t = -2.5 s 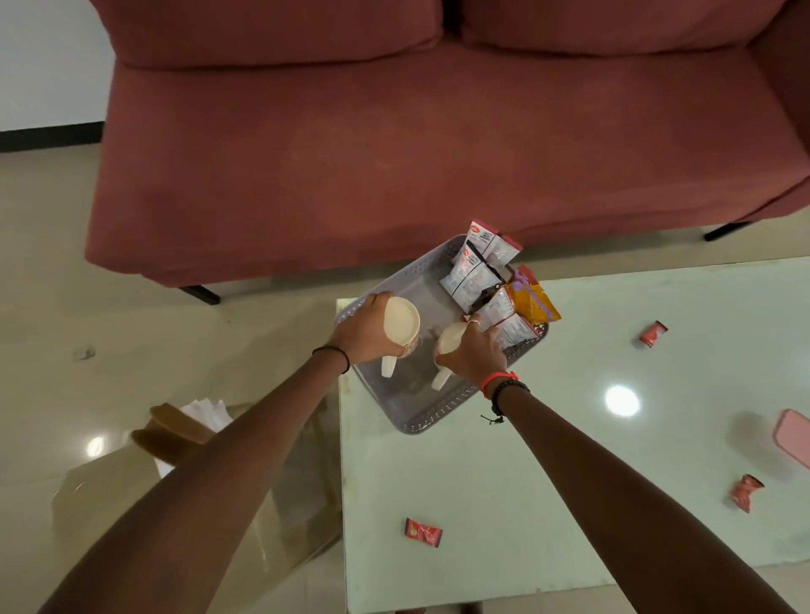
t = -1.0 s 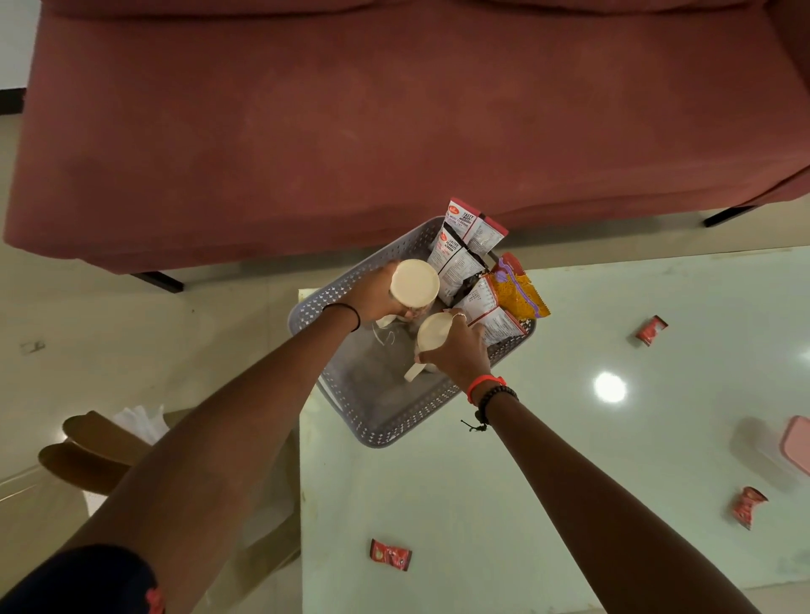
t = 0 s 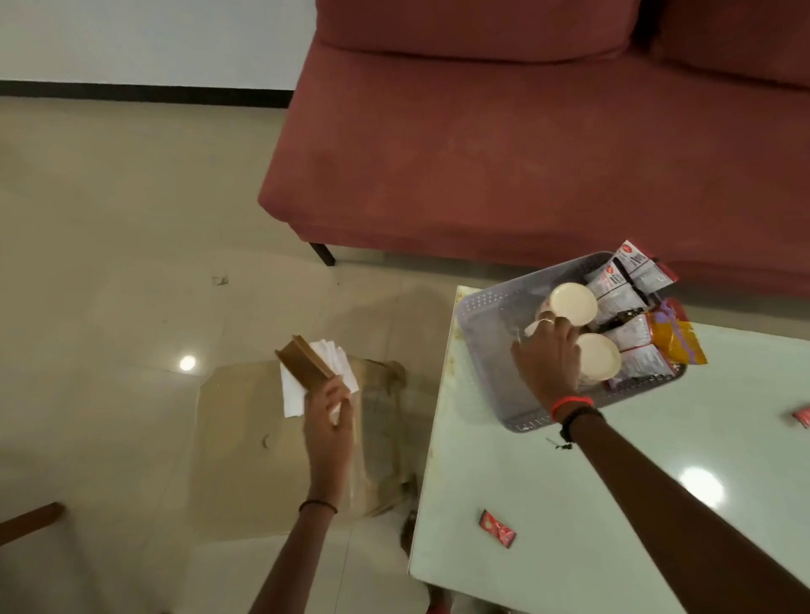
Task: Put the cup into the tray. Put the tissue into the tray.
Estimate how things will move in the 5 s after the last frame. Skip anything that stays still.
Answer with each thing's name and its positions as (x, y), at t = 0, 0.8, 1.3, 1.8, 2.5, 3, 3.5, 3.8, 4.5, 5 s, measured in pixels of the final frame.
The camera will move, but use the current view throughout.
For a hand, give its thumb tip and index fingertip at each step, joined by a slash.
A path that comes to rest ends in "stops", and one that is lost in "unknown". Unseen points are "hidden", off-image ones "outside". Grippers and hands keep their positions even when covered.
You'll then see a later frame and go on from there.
brown napkin holder: (306, 363) (297, 364) (318, 346) (494, 334) (509, 360) stops
white tissues: (323, 373) (323, 373) (323, 373) (323, 373) (323, 373) (323, 373) (323, 373) (316, 378) (335, 385) (444, 413)
left hand: (346, 396)/(344, 379) (298, 377)/(301, 385) (317, 356)/(319, 356) (496, 351)/(495, 358) (513, 372)/(507, 387) (515, 367)/(503, 363) (308, 399)/(299, 393) (291, 389)/(277, 390) (326, 386)/(320, 392) (430, 407)/(429, 401)
right hand: (519, 337)/(548, 320) (316, 369)/(318, 368) (344, 348)/(340, 337) (522, 350)/(519, 343) (541, 371)/(536, 372) (533, 371)/(535, 365) (398, 366)/(411, 356) (331, 368)/(363, 362) (346, 385)/(345, 385) (462, 421)/(452, 404)

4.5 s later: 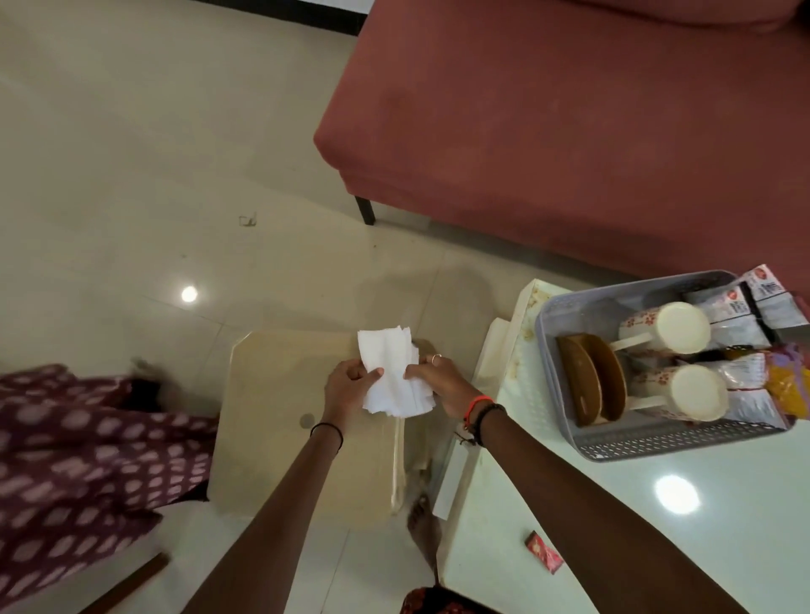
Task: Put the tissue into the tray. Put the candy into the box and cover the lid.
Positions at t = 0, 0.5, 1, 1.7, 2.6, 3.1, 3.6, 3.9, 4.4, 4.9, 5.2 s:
white tissues: (394, 372) (529, 433) (669, 514) (744, 555) (680, 471) (641, 400) (612, 377) (606, 378) (603, 385) stops
gray plastic basket tray: (661, 366) (661, 366) (661, 366) (661, 366) (661, 366) (661, 366) (661, 366) (661, 366) (661, 366) (649, 365) (642, 363)
left hand: (384, 373)/(377, 378) (517, 426)/(509, 415) (643, 503)/(642, 478) (695, 486)/(730, 524) (710, 479)/(688, 447) (646, 369)/(648, 365) (601, 340)/(612, 342) (597, 340)/(604, 343) (575, 336)/(592, 317) (574, 374)/(550, 374) (558, 382)/(550, 373)
right hand: (410, 377)/(406, 375) (553, 449)/(539, 424) (701, 534)/(681, 493) outside/(807, 588) (690, 500)/(690, 472) (671, 430)/(670, 405) (647, 406)/(639, 406) (635, 406)/(625, 408) (667, 402)/(667, 400) outside (803, 338)/(803, 343)

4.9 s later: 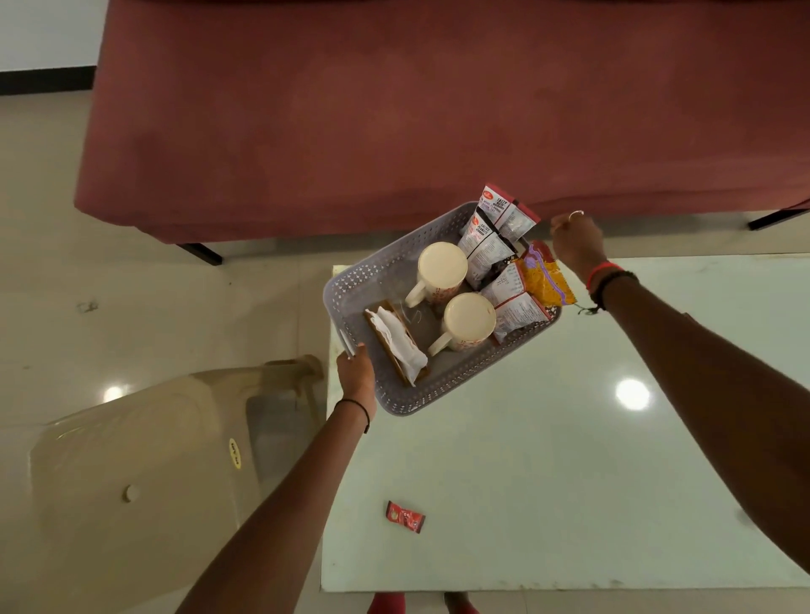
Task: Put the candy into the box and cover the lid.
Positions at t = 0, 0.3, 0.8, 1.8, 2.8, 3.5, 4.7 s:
cream patterned mug: (442, 268) (442, 268) (449, 279) (558, 508) (715, 450) (675, 403) (685, 404)
cream patterned mug: (468, 320) (468, 320) (469, 337) (556, 595) (707, 526) (669, 470) (695, 475)
brown napkin holder: (395, 347) (395, 347) (393, 350) (464, 588) (631, 495) (600, 440) (595, 440)
white tissues: (399, 343) (399, 343) (395, 351) (442, 591) (621, 506) (597, 450) (605, 454)
gray plastic basket tray: (439, 308) (439, 308) (442, 319) (535, 566) (691, 493) (656, 438) (658, 439)
left hand: (365, 344)/(358, 351) (362, 356)/(362, 349) (358, 358)/(359, 341) (396, 587)/(390, 543) (588, 501)/(559, 474) (568, 449)/(546, 427) (569, 449)/(544, 426)
right hand: (568, 230)/(556, 228) (535, 238)/(532, 243) (552, 258)/(555, 264) (720, 533)/(727, 549) outside (791, 425)/(776, 422) outside

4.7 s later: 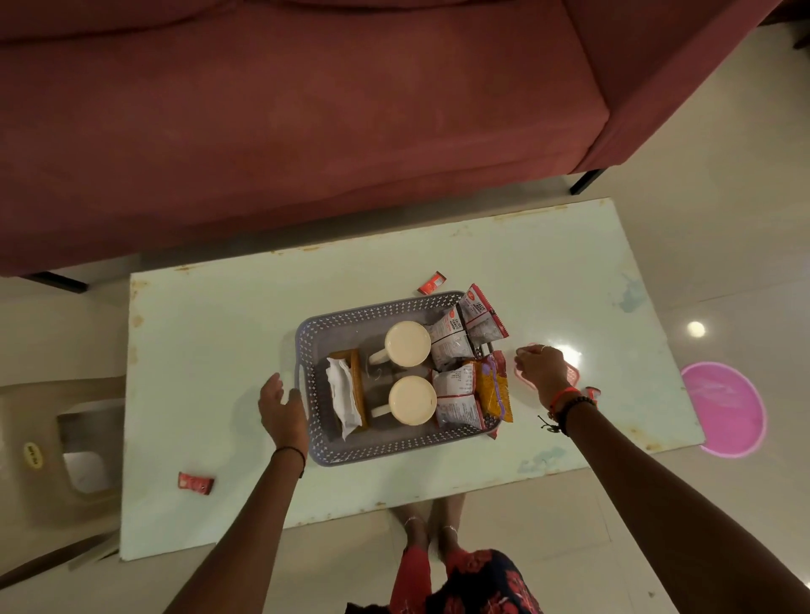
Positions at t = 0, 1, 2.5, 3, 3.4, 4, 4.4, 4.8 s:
pink box lid: (557, 372) (557, 372) (548, 358) (583, 361) (616, 338) (603, 337) stops
red wrapped candy: (494, 432) (494, 432) (494, 432) (494, 432) (494, 432) (494, 432) (499, 414) hidden
red wrapped candy: (591, 394) (591, 394) (591, 394) (591, 394) (591, 394) (591, 394) (589, 400) (599, 375)
left hand: (294, 394)/(282, 380) (540, 394)/(543, 409) (526, 364)/(534, 373) (529, 371)/(531, 381) (537, 434)/(535, 424) (518, 469)/(528, 443) (535, 467)/(535, 449) (546, 431)/(543, 402)
right hand: (524, 357)/(522, 358) (554, 365)/(533, 329) (552, 350)/(536, 312) (599, 353)/(601, 344) (627, 361)/(633, 357) (605, 396)/(612, 385) (591, 405)/(591, 394) (597, 375)/(598, 369)

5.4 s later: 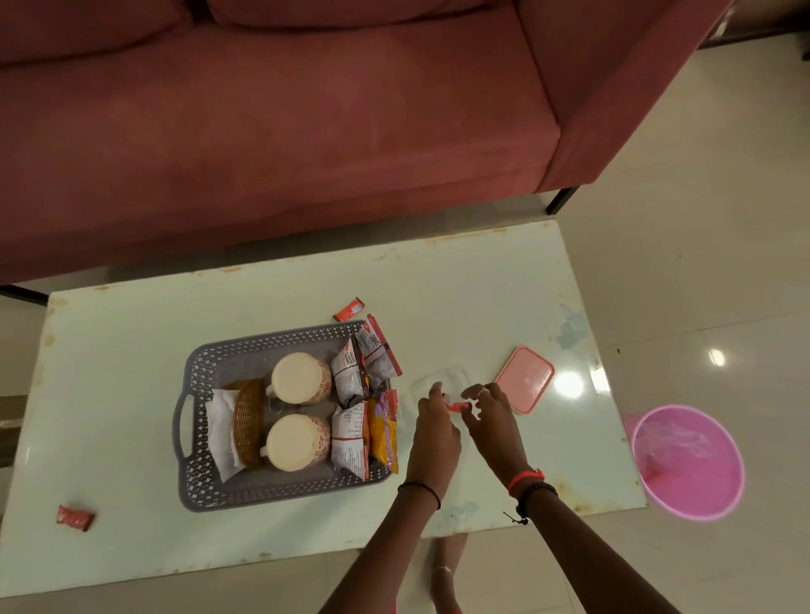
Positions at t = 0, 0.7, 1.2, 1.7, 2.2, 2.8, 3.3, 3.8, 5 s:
red wrapped candy: (75, 518) (75, 518) (75, 518) (75, 518) (75, 518) (75, 518) (75, 518) (75, 518) (134, 469)
red wrapped candy: (348, 310) (348, 310) (348, 310) (355, 301) (378, 275) (420, 343) (454, 397) stops
left hand: (449, 419)/(441, 378) (461, 368)/(463, 357) (344, 288)/(337, 285) (355, 308)/(346, 296) (391, 265)/(387, 265) (460, 388)/(457, 384) (373, 422)/(373, 415) (137, 517)/(133, 508) (162, 471)/(148, 450)
right hand: (464, 406)/(463, 395) (474, 387)/(469, 381) (479, 366)/(471, 360) (481, 356)/(474, 351) (498, 374)/(490, 369) (523, 398)/(512, 391) (482, 416)/(476, 409) (270, 465)/(264, 453) (274, 417)/(267, 411)

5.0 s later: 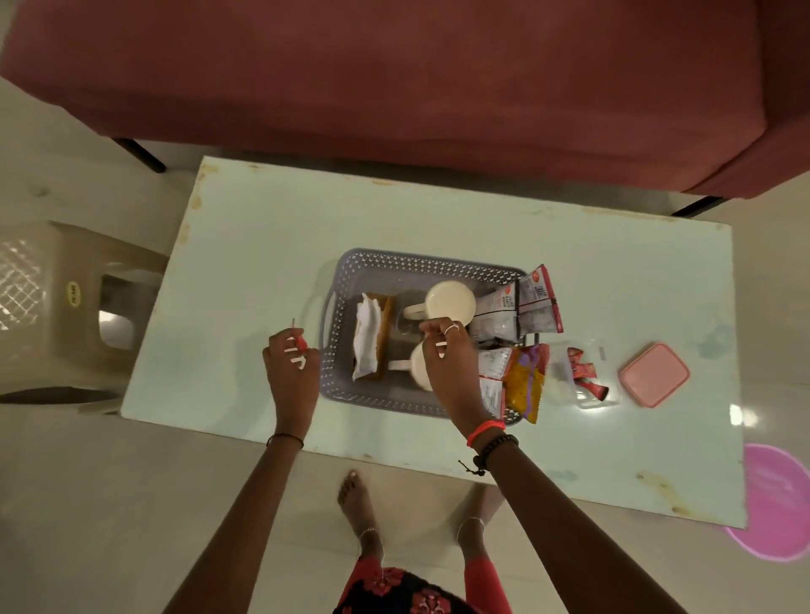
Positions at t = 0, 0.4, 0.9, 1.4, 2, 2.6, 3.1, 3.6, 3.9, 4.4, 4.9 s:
pink box lid: (653, 375) (653, 375) (653, 375) (655, 372) (655, 362) (610, 374) (591, 366) stops
red wrapped candy: (300, 343) (564, 357) (607, 367) (612, 364) (612, 364) hidden hidden hidden hidden hidden hidden
left hand: (322, 353)/(313, 329) (575, 371)/(578, 335) (623, 389)/(599, 359) (585, 372)/(562, 356) (581, 371)/(566, 360) (582, 360)/(572, 355) (581, 379)/(574, 350) (597, 379)/(603, 345) (593, 380)/(603, 343) (594, 379)/(605, 346) (599, 385)/(607, 345)
right hand: (442, 335)/(433, 327) (617, 356)/(604, 341) (693, 385)/(683, 370) (640, 366)/(699, 382) (662, 386)/(670, 380) (594, 384)/(626, 360) (612, 384)/(618, 350) (638, 360)/(624, 347) (632, 350)/(618, 351) (635, 380)/(618, 371) (629, 403)/(621, 395)

